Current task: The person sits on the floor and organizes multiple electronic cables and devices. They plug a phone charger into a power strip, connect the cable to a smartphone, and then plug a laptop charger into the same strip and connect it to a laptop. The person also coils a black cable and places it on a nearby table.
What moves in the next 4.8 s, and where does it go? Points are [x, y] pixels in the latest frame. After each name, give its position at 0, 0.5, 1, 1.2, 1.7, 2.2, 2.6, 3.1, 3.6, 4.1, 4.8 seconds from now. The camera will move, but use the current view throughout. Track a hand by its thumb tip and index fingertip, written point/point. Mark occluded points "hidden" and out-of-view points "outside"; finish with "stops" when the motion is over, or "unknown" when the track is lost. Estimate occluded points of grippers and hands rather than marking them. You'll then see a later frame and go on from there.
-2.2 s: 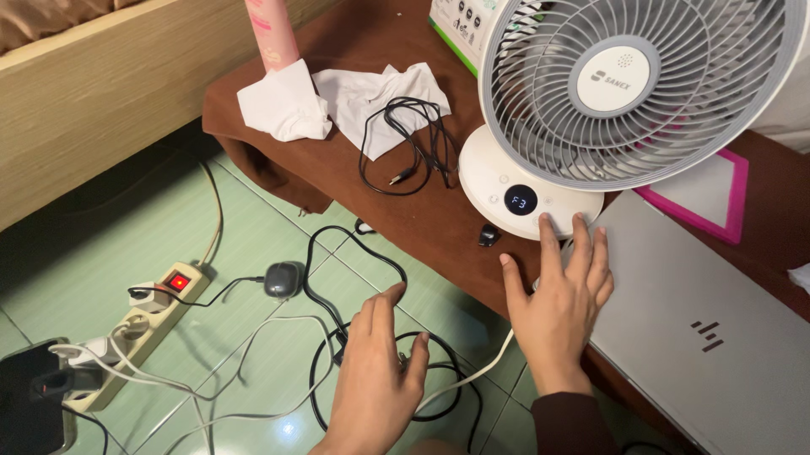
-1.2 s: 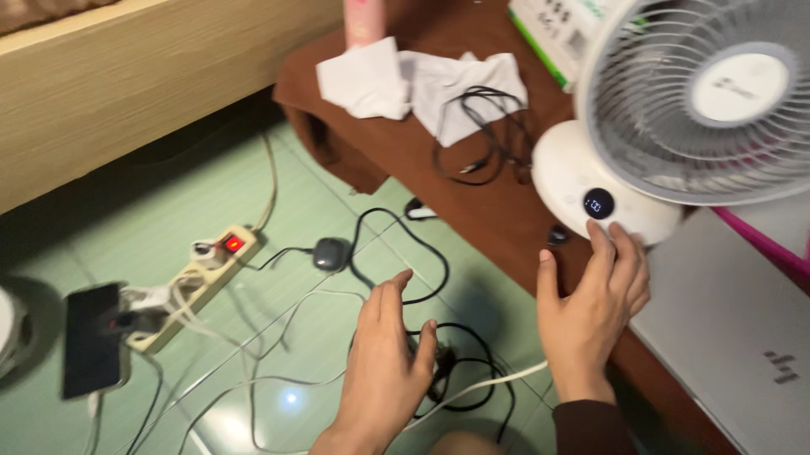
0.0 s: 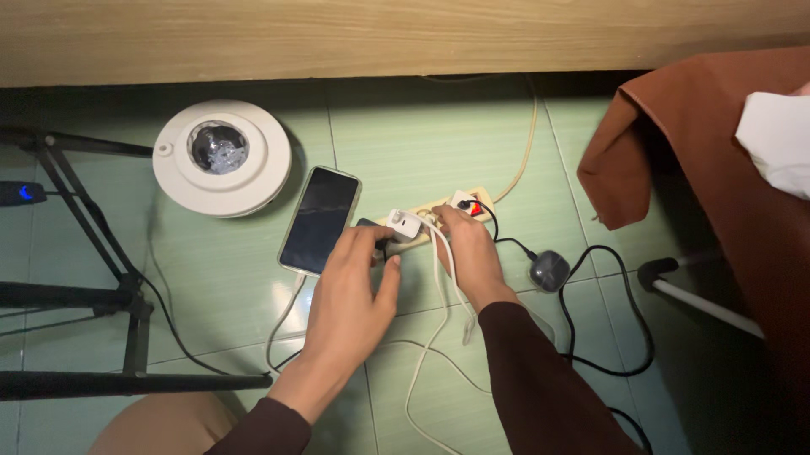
white fan power cord with plug: [429, 219] [425, 218] [427, 217] [429, 217] [451, 221] [608, 363] [597, 432] [565, 360] [456, 303] [444, 329] [444, 329]
left hand: [394, 261]/[386, 236] [396, 270]/[388, 239] [397, 276]/[387, 244] [396, 277]/[386, 246] [400, 282]/[389, 250] [446, 328]/[437, 291] [477, 377]/[466, 333] [427, 368]/[416, 323] [423, 377]/[410, 342] [416, 377]/[404, 336] [468, 406]/[452, 359]
right hand: [432, 232]/[435, 212] [429, 225]/[432, 219] [433, 222]/[434, 219] [431, 217]/[435, 211] [452, 229]/[459, 223] [594, 355]/[614, 365] [597, 401]/[611, 412] [553, 353]/[551, 335] [442, 308]/[441, 292] [458, 303]/[449, 291] outside

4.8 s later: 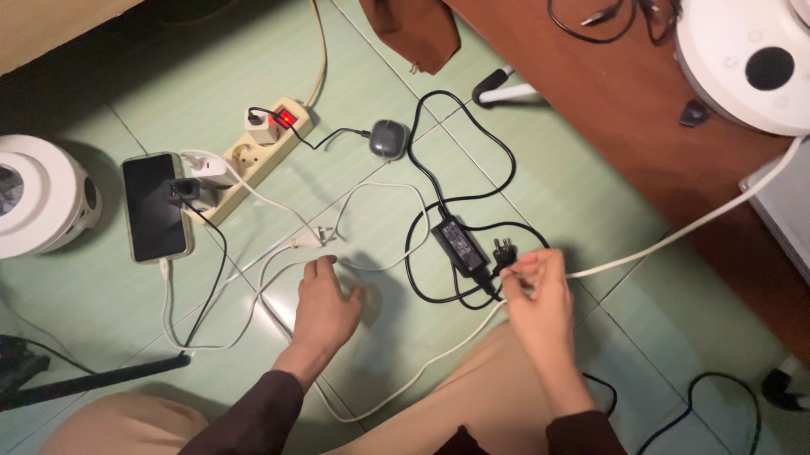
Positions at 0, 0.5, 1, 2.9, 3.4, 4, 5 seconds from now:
black laptop charger with cable: [461, 246] [460, 245] [460, 242] [462, 279] [458, 270] [439, 308] [402, 348]
left hand: [358, 289]/[331, 259] [377, 316]/[353, 283] [381, 272]/[365, 247] unknown
right hand: [511, 269]/[518, 264] [491, 252]/[509, 243] [484, 188]/[511, 166] [555, 154]/[535, 183] outside [499, 61]/[572, 103] [327, 28]/[345, 48]

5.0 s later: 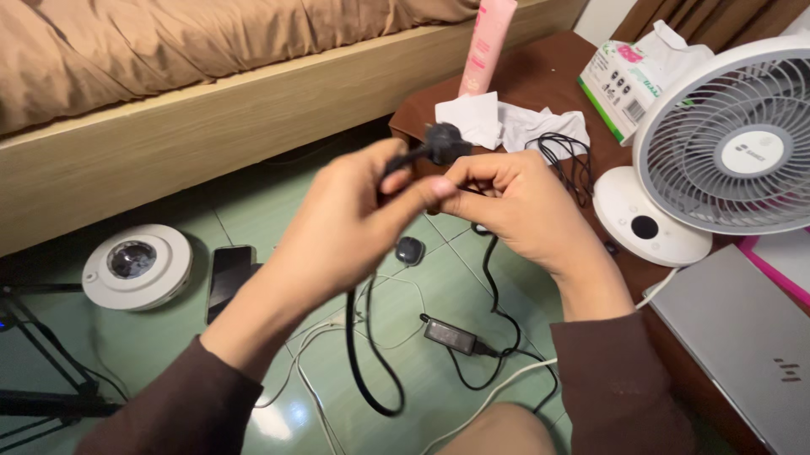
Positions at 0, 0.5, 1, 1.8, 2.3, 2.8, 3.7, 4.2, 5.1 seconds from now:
black laptop charger with cable: [449, 329] [431, 314] [483, 308] [446, 272] [409, 238] [372, 211] [416, 316] [194, 232] [486, 316]
left hand: [449, 181]/[389, 198] [151, 47]/[108, 99] [363, 152]/[355, 151] [458, 99]/[477, 122] [386, 24]/[392, 49] unknown
right hand: [439, 199]/[439, 204] [480, 232]/[476, 240] [570, 85]/[535, 118] [493, 241]/[467, 240] [472, 315]/[461, 336] [635, 305]/[616, 333] [568, 252]/[569, 246] [754, 283]/[745, 286] [627, 127]/[559, 124]

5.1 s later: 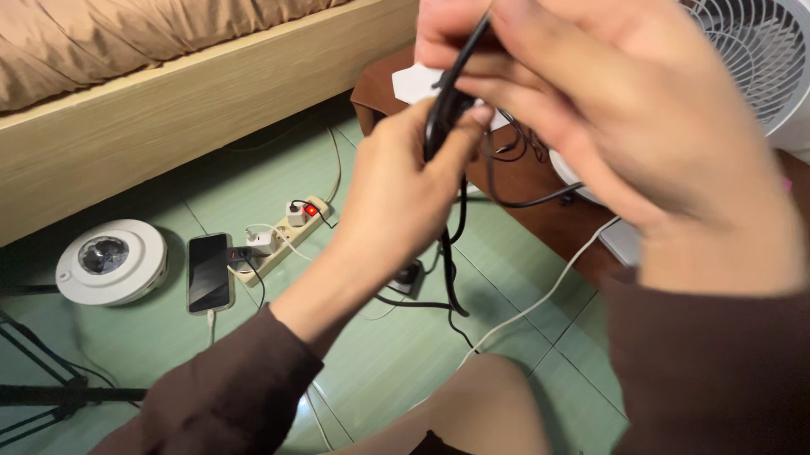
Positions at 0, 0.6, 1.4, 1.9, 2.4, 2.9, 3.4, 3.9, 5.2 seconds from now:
black laptop charger with cable: [437, 246] [355, 209] [352, 206] [283, 208] [189, 195] [285, 252] [303, 262] [427, 264] [588, 291]
left hand: [484, 114]/[469, 139] outside [367, 66]/[362, 101] [198, 9]/[201, 32] [142, 68]/[156, 87] [268, 156]/[279, 177] [296, 179]/[311, 200] [457, 197]/[448, 206] [635, 246]/[629, 254]
right hand: [535, 29]/[476, 39] [449, 276]/[445, 289] [392, 72]/[366, 71] [477, 202]/[466, 182] [520, 199]/[526, 200] [467, 173]/[474, 156] [456, 202]/[452, 184] [490, 217]/[499, 202] [673, 376]/[753, 351]

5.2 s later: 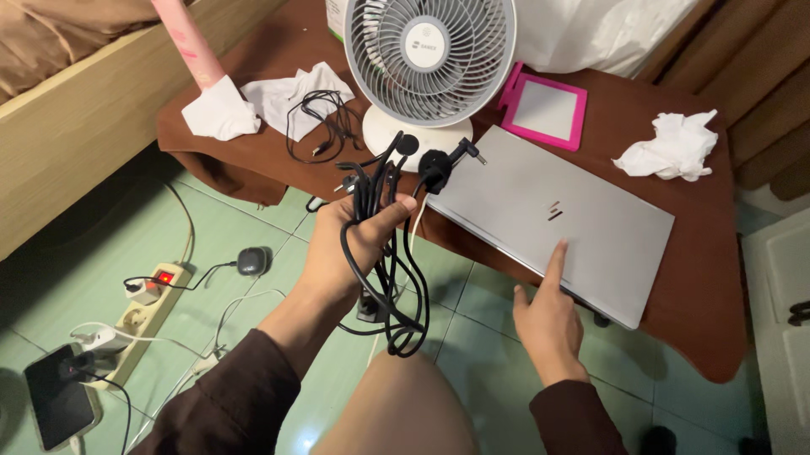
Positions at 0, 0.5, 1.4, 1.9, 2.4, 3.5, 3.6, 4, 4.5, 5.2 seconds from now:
black laptop charger with cable: [386, 259] [384, 261] [239, 280] [248, 274] [253, 252] [291, 308] [295, 311] [266, 313] [242, 315] [253, 318]
left hand: [407, 203]/[410, 211] [407, 204]/[408, 211] [247, 241]/[246, 256] [254, 281]/[248, 254] [246, 244]/[246, 241] [143, 269]/[129, 281] [129, 270]/[123, 282] [114, 272]/[124, 282] [143, 285]/[133, 288] [197, 301]/[205, 306]
right hand: [520, 291]/[566, 245] [515, 290]/[556, 247] [254, 196]/[246, 210] [232, 229]/[237, 227] [249, 214]/[247, 212] [326, 248]/[328, 242] [329, 259]/[333, 248] [269, 256]/[270, 215] [135, 266]/[136, 267] [216, 252]/[205, 240]

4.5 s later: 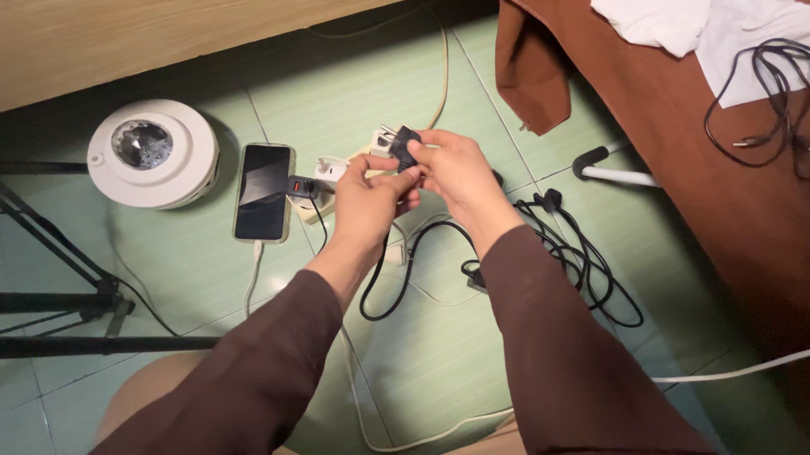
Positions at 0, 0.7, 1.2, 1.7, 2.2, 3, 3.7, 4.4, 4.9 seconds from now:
black laptop charger with cable: [481, 272] [492, 285] [456, 255] [426, 263] [428, 249] [433, 244] [438, 245] [422, 244] [424, 246]
left hand: [411, 171]/[397, 166] [454, 229]/[452, 235] [429, 262]/[427, 260] [422, 262]/[422, 253] [404, 223]/[406, 224] [404, 215]/[411, 222] [401, 214]/[411, 226] [403, 222]/[414, 239] [402, 222]/[415, 240]
right hand: [412, 142]/[405, 139] [498, 182]/[488, 157] [396, 159]/[403, 146] [362, 160]/[358, 157] [370, 163]/[358, 156] [376, 157]/[363, 153] [379, 160]/[368, 160] [377, 158]/[370, 146] [373, 149]/[368, 143]

